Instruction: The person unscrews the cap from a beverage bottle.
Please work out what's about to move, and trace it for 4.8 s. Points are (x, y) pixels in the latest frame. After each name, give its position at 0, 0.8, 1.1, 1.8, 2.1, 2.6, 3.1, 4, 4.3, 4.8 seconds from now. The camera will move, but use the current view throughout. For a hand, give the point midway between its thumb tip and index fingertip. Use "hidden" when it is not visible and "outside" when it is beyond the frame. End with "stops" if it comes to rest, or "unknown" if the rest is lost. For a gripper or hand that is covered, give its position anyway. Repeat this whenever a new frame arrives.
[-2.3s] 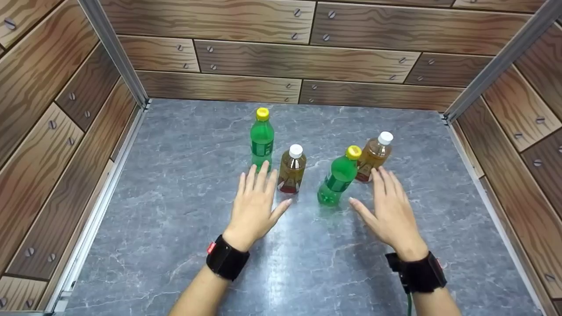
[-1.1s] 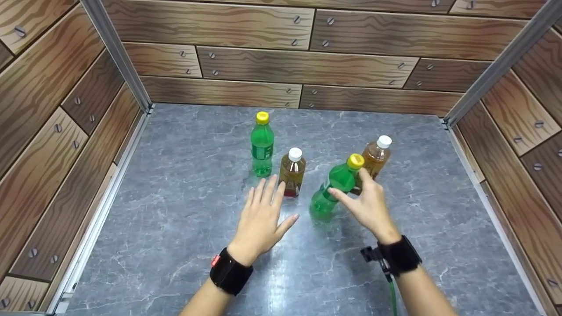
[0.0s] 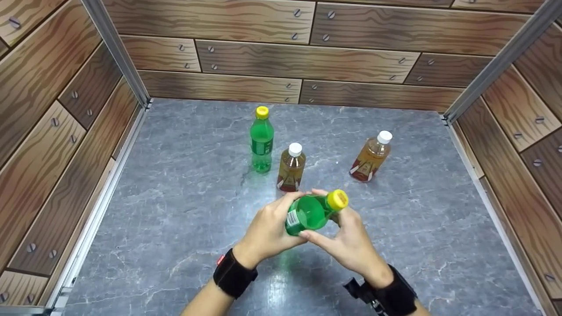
left hand: (318, 218) (309, 219) (309, 220) (307, 222) (305, 216) (305, 215) (304, 216) (302, 213) (302, 216) (304, 218)
right hand: (315, 213) (347, 203) (346, 203) (347, 206) (347, 199) (346, 204) stops

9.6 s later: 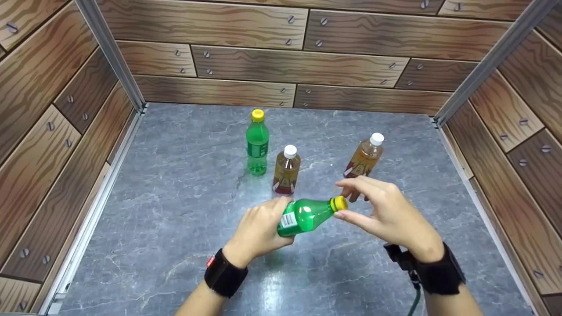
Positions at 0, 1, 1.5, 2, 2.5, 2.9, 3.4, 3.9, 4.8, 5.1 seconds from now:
green soda bottle: (295, 218) (294, 218) (295, 218) (294, 218) (294, 218) (294, 219) (294, 218) (294, 218) (316, 199) (331, 176)
yellow bottle cap: (339, 204) (337, 204) (338, 203) (339, 204) (339, 205) (339, 205) (345, 202) (327, 248) (322, 250) (322, 250)
left hand: (300, 222) (298, 222) (299, 223) (298, 223) (297, 224) (298, 224) (299, 224) (304, 224) (332, 206) (347, 184)
right hand: (341, 204) (341, 211) (341, 206) (340, 209) (340, 212) (341, 208) (347, 207) (332, 252) (327, 254) (332, 257)

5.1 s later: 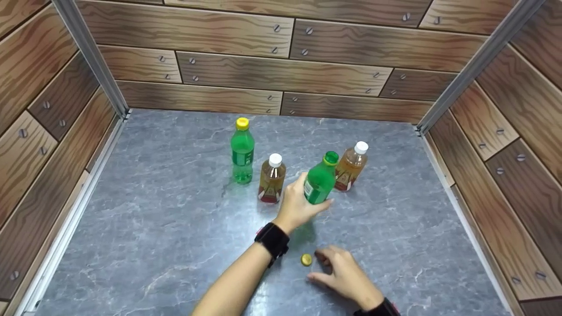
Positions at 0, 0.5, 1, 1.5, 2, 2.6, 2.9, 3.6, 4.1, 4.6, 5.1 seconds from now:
green soda bottle: (316, 185) (317, 170) stops
amber tea bottle: (271, 181) (271, 181) (271, 181) (271, 181) (271, 181) (271, 181) (271, 181) (273, 179) (275, 189) (282, 229) (273, 229)
white bottle cap: (275, 160) (275, 160) (275, 160) (275, 160) (275, 160) (275, 160) (275, 160) (277, 161) (280, 170) (305, 218) (308, 223)
left hand: (332, 193) (333, 173) (331, 173) (324, 173) (312, 200) (273, 192) (282, 178) (289, 172) (292, 181) (302, 222) (302, 226)
right hand: (318, 266) (320, 272) (320, 273) (320, 274) (320, 272) (321, 270) (327, 269) (328, 270) (333, 265) (326, 232) (313, 226)

